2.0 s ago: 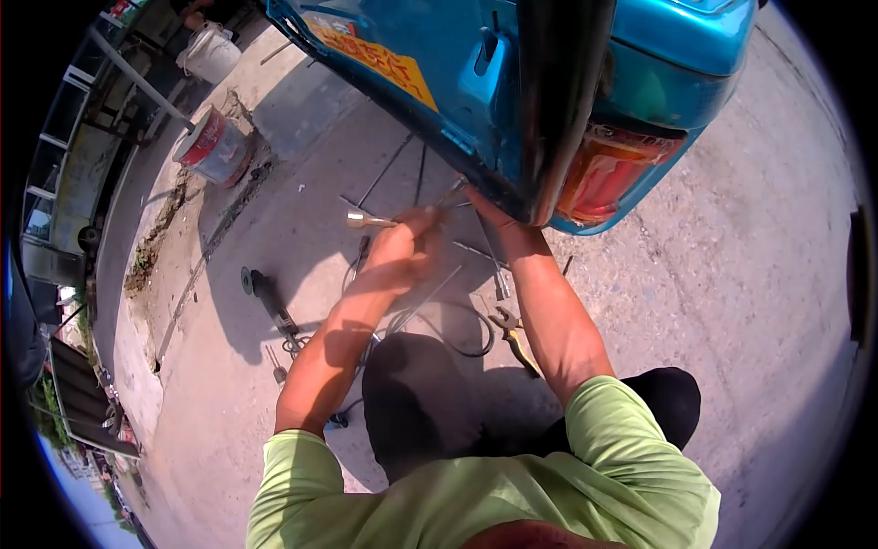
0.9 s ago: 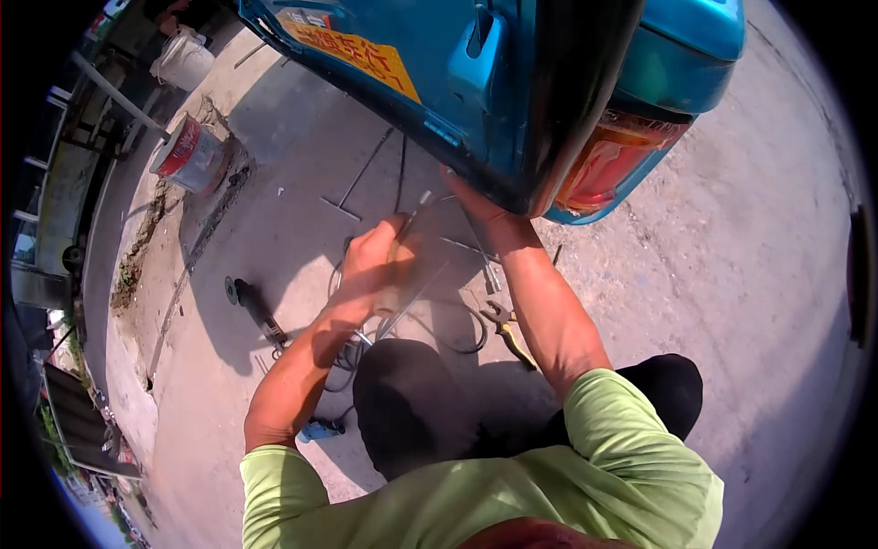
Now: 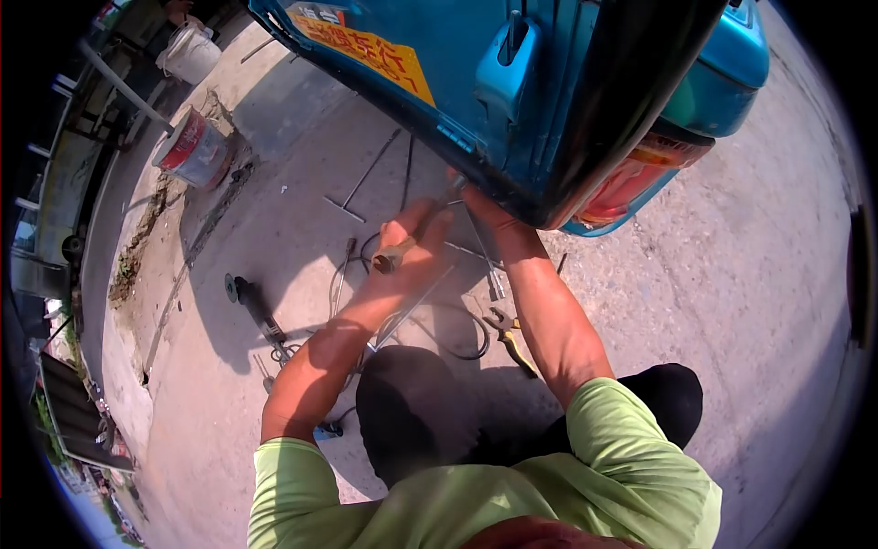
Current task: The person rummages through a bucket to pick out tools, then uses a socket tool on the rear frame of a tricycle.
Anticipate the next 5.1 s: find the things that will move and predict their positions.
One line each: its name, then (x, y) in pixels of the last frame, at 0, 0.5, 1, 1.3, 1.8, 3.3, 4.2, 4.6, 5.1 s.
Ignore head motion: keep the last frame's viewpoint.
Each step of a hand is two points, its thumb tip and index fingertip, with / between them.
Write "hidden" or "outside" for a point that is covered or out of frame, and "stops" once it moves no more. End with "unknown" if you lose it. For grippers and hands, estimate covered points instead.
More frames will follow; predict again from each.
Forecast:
Y-shaped metal socket wrench: (416, 235) (397, 235) (404, 227) (399, 224) (405, 222) (420, 237) (394, 231) (405, 225) (405, 236)
left hand: (451, 220)/(442, 220) (423, 224)/(432, 234) (419, 202)/(448, 220) (421, 207)/(446, 226) (433, 205)/(439, 216) (423, 204)/(446, 227) (413, 204)/(433, 229) (432, 203)/(451, 225) (430, 216)/(419, 210)
right hand: (513, 150)/(485, 133) (517, 149)/(489, 130) (523, 149)/(491, 130) (494, 160)/(477, 140) (510, 142)/(486, 130) (492, 150)/(476, 143) (513, 149)/(486, 134) (522, 143)/(489, 125) (520, 146)/(490, 130)

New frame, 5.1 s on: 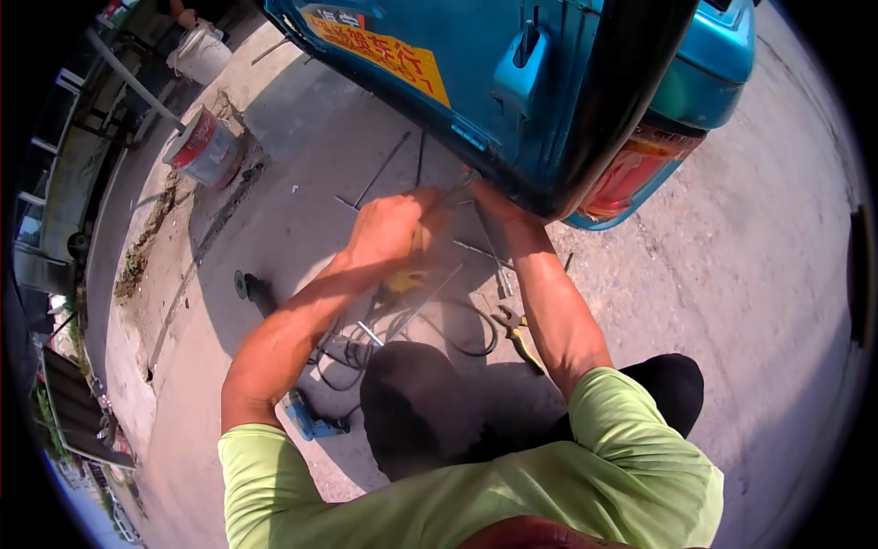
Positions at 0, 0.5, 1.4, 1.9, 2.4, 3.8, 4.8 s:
left hand: (445, 208)/(434, 203) (434, 196)/(460, 218) (451, 215)/(441, 205) (434, 191)/(458, 213) (438, 190)/(468, 212) (459, 210)/(457, 217) (432, 194)/(459, 217)

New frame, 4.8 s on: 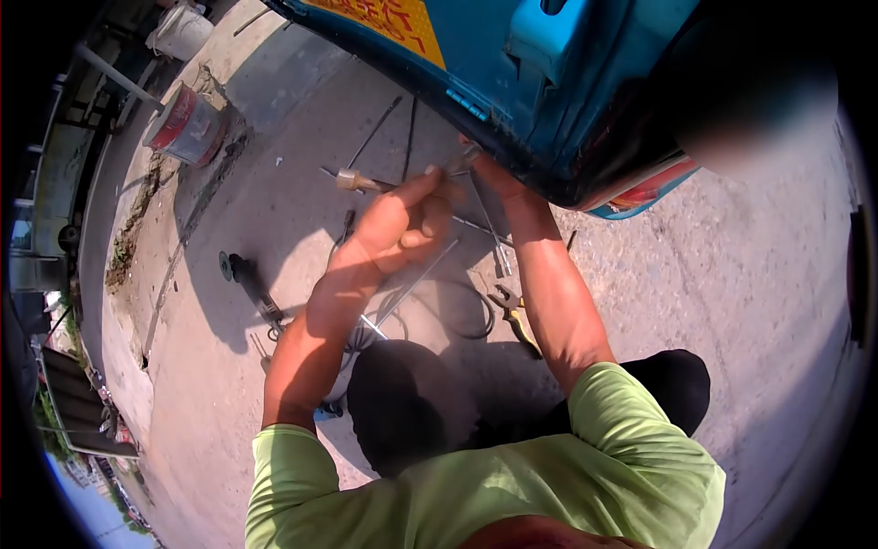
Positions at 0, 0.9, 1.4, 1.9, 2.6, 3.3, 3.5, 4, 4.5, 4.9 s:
Y-shaped metal socket wrench: (409, 192) (423, 229) (404, 199) (414, 198) (420, 228) (413, 207) (415, 205) (434, 220) (401, 209) (403, 195)
left hand: (425, 170)/(456, 198) (451, 215)/(437, 200) (428, 173)/(452, 201) (430, 167)/(457, 193) (458, 210)/(444, 199) (432, 177)/(450, 199) (430, 173)/(451, 200) (450, 197)/(437, 191) (425, 186)/(445, 208) (414, 166)/(451, 191)
right hand: (528, 114)/(496, 98) (544, 111)/(502, 86) (533, 118)/(502, 98) (535, 115)/(503, 95) (537, 113)/(503, 92) (533, 115)/(503, 95) (522, 118)/(499, 96) (532, 114)/(500, 95) (537, 109)/(500, 88) (550, 116)/(513, 86)

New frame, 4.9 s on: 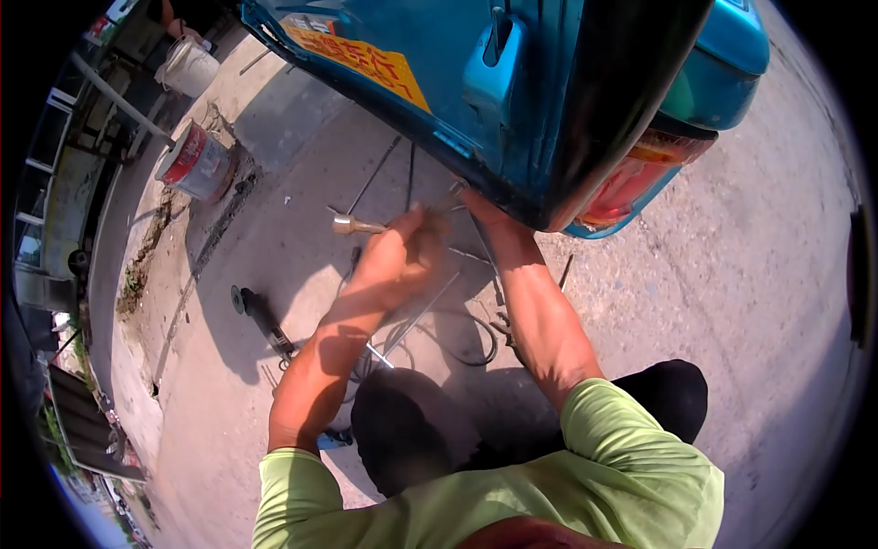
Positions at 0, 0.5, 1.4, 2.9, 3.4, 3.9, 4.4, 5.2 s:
Y-shaped metal socket wrench: (399, 231) (403, 231) (424, 245) hidden hidden hidden hidden hidden
left hand: (407, 203)/(442, 224) (422, 203)/(445, 227) (445, 231)/(437, 219) (400, 401)/(400, 404) (403, 406)/(403, 410) (406, 391)/(406, 396) (410, 361)/(410, 367) (414, 355)/(415, 361)
right hand: (531, 148)/(496, 122) (509, 143)/(483, 120) (515, 150)/(486, 129) (481, 197)/(467, 193) (482, 184)/(468, 185) (505, 177)/(489, 170) (589, 542)/(466, 284) unknown

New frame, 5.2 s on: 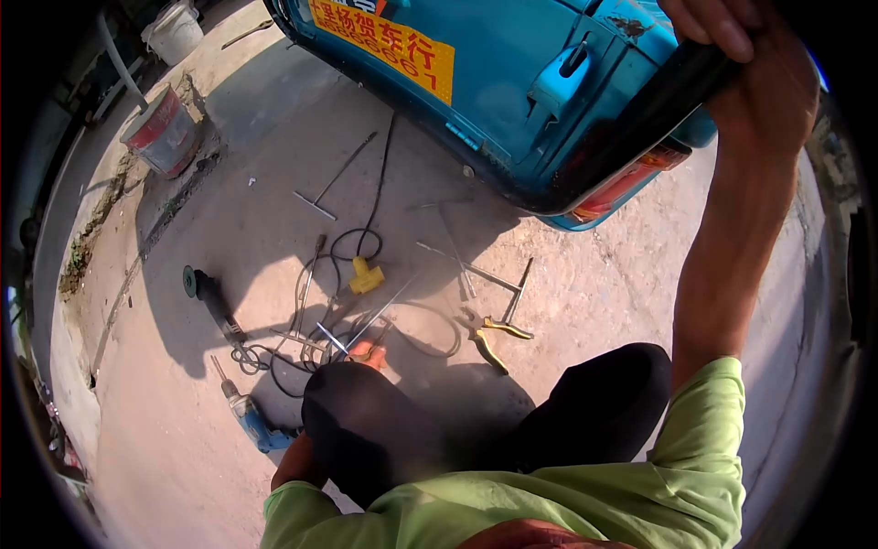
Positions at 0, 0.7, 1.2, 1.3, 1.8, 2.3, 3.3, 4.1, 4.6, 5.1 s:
Y-shaped metal socket wrench: hidden (403, 212) (414, 209) (414, 216) (429, 213) (425, 219) (387, 219) (421, 208) (423, 223) (412, 207)
left hand: (381, 345)/(381, 351) (418, 201)/(432, 210) (425, 188)/(453, 195) (424, 191)/(450, 201) (442, 214)/(430, 207) (443, 226)/(438, 200) (422, 205)/(423, 211) (446, 202)/(449, 218) (444, 215)/(436, 220) (427, 189)/(452, 209)

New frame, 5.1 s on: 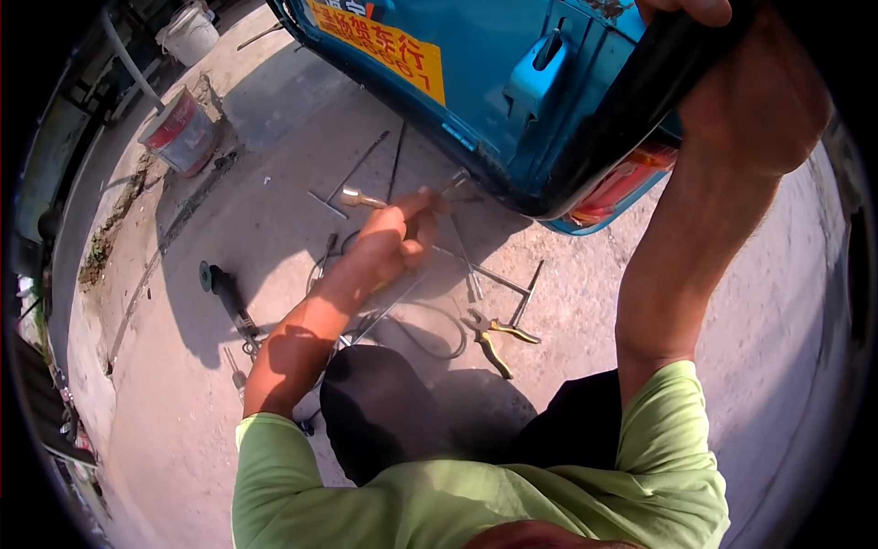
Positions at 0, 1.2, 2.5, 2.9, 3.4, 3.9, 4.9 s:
Y-shaped metal socket wrench: (406, 210) (409, 208) (407, 212) (413, 209) (421, 225) (428, 217) (428, 218)
left hand: (421, 192)/(446, 212) (426, 189)/(450, 210) (420, 191)/(446, 212) (427, 187)/(448, 210) (441, 211)/(428, 201) (444, 210)/(429, 207) (442, 215)/(429, 220)

